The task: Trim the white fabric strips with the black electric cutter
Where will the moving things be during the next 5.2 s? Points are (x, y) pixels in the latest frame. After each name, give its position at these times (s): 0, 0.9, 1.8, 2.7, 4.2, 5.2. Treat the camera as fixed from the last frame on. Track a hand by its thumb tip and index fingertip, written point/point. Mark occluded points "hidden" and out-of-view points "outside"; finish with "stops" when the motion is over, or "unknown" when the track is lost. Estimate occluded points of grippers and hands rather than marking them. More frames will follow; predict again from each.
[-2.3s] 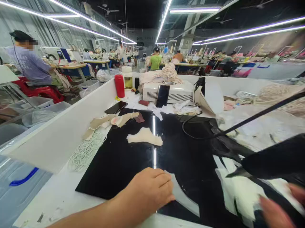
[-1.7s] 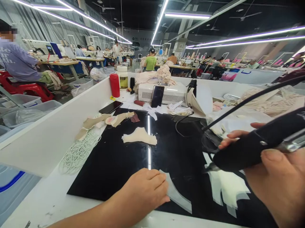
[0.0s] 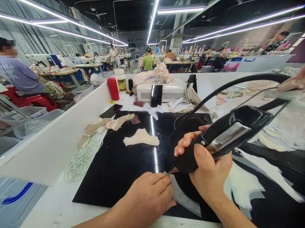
black electric cutter: (223, 136) (288, 164) (297, 170) (288, 173) (288, 175) (293, 173)
sheer white fabric piece: (178, 193) (178, 193) (184, 201) (187, 203) (178, 195) (175, 189)
left hand: (178, 202)/(172, 188) (176, 199)/(171, 189) (183, 201)/(181, 195) (186, 203)/(184, 202) (184, 219)/(186, 205) (183, 211)/(185, 200)
right hand: (192, 140)/(200, 132) (245, 172)/(243, 150) (257, 183)/(253, 159) (253, 187)/(251, 163) (252, 186)/(253, 165) (253, 187)/(254, 165)

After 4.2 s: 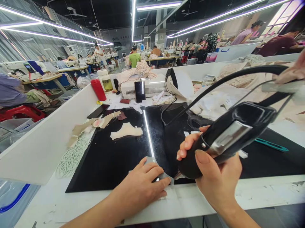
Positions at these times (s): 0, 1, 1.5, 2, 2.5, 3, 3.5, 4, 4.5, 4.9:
black electric cutter: (225, 137) (225, 135) (223, 134) (167, 128) (149, 129) (153, 135) (148, 138) (147, 144) (163, 132) (172, 125)
sheer white fabric piece: (162, 175) (160, 170) (158, 168) (149, 166) (146, 172) (144, 175) (142, 177) (139, 179) (149, 170) (151, 170)
left hand: (167, 192)/(169, 181) (166, 186)/(168, 177) (151, 179)/(156, 170) (137, 178)/(135, 175) (138, 178)/(136, 178) (133, 185)/(136, 181) (131, 190)/(137, 183) (130, 186)/(133, 182) (132, 181)/(138, 179) (143, 184)/(152, 164)
right hand: (193, 147)/(201, 134) (193, 147)/(201, 134) (190, 145)/(202, 129) (142, 139)/(158, 125) (128, 139)/(145, 126) (131, 146)/(147, 130) (127, 148)/(141, 134) (128, 153)/(142, 137) unknown

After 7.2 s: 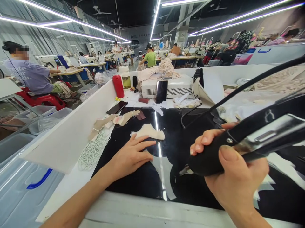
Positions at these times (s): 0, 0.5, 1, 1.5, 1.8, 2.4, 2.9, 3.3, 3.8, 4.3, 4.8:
black electric cutter: (250, 138) (228, 136) (232, 136) (230, 145) (236, 161) (239, 166) (257, 154) (237, 145) (237, 159) (241, 149) (237, 150)
sheer white fabric piece: (163, 171) (164, 175) (166, 176) (166, 177) (167, 177) (167, 178) (174, 175) (174, 179) (174, 178) (176, 174) (176, 173)
left hand: (148, 158)/(152, 162) (174, 205)/(171, 169) (173, 205)/(173, 169) (174, 204)/(175, 169) (175, 205)/(176, 170) (175, 204)/(175, 169) (167, 175)/(169, 179) (169, 182)/(171, 178) (171, 187)/(173, 178) (170, 188)/(173, 181) (169, 194)/(174, 183)
right hand: (215, 141)/(225, 130) (193, 142)/(206, 132) (193, 141)/(204, 132) (194, 149)/(206, 135) (203, 165)/(214, 144) (207, 173)/(217, 149) (225, 150)/(241, 136) (200, 146)/(215, 132) (205, 162)/(217, 141) (201, 147)/(220, 135) (201, 153)/(214, 138)

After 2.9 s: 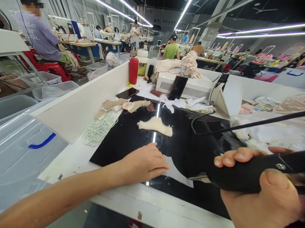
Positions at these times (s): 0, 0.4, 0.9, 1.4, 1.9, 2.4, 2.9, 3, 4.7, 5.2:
black electric cutter: (269, 172) (253, 158) (246, 169) (255, 163) (255, 163) (247, 170) (278, 172) (283, 170) outside (301, 157)
left hand: (167, 168)/(166, 172) (166, 175)/(168, 172) (167, 180)/(170, 172) (166, 180)/(171, 175) (164, 185)/(171, 177) (166, 189)/(172, 177) (169, 191)/(167, 181) (170, 193)/(171, 180) (160, 163)/(164, 155) (165, 164)/(163, 163)
right hand: (250, 160)/(268, 152) (229, 150)/(243, 141) (236, 167)/(242, 150) (228, 151)/(246, 145) (229, 157)/(241, 147) (229, 168)/(235, 150) (251, 157)/(270, 148) (255, 156)/(276, 149) (273, 158)/(256, 150) unknown

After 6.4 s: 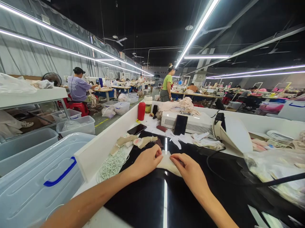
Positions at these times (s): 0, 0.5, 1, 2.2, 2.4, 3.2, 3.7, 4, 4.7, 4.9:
sheer white fabric piece: hidden hidden hidden outside outside outside outside outside outside (184, 226)
left hand: (162, 157)/(160, 156) (164, 164)/(162, 156) unknown
right hand: (171, 155)/(169, 161) (170, 162)/(170, 166) (182, 168)/(178, 168) outside (253, 225)/(246, 213) outside outside outside outside outside

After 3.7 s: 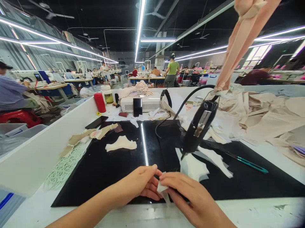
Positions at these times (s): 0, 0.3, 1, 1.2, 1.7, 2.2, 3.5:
sheer white fabric piece: (163, 186) (140, 187) (139, 185) (139, 184) (141, 182) (139, 181) (139, 181)
small white fabric scrap: hidden hidden hidden hidden hidden (208, 153) (233, 150)
left hand: (163, 166)/(163, 181) (153, 172)/(151, 174) (139, 172)/(139, 173) (136, 172)/(137, 174) (134, 163)/(138, 162) (132, 161)/(133, 162) (134, 163)/(135, 165)
right hand: (169, 189)/(158, 187) (154, 194)/(142, 190) (155, 180)/(152, 182) (155, 180)/(154, 186) (159, 183)/(157, 177) (210, 157)/(210, 159) (231, 146)/(231, 148)

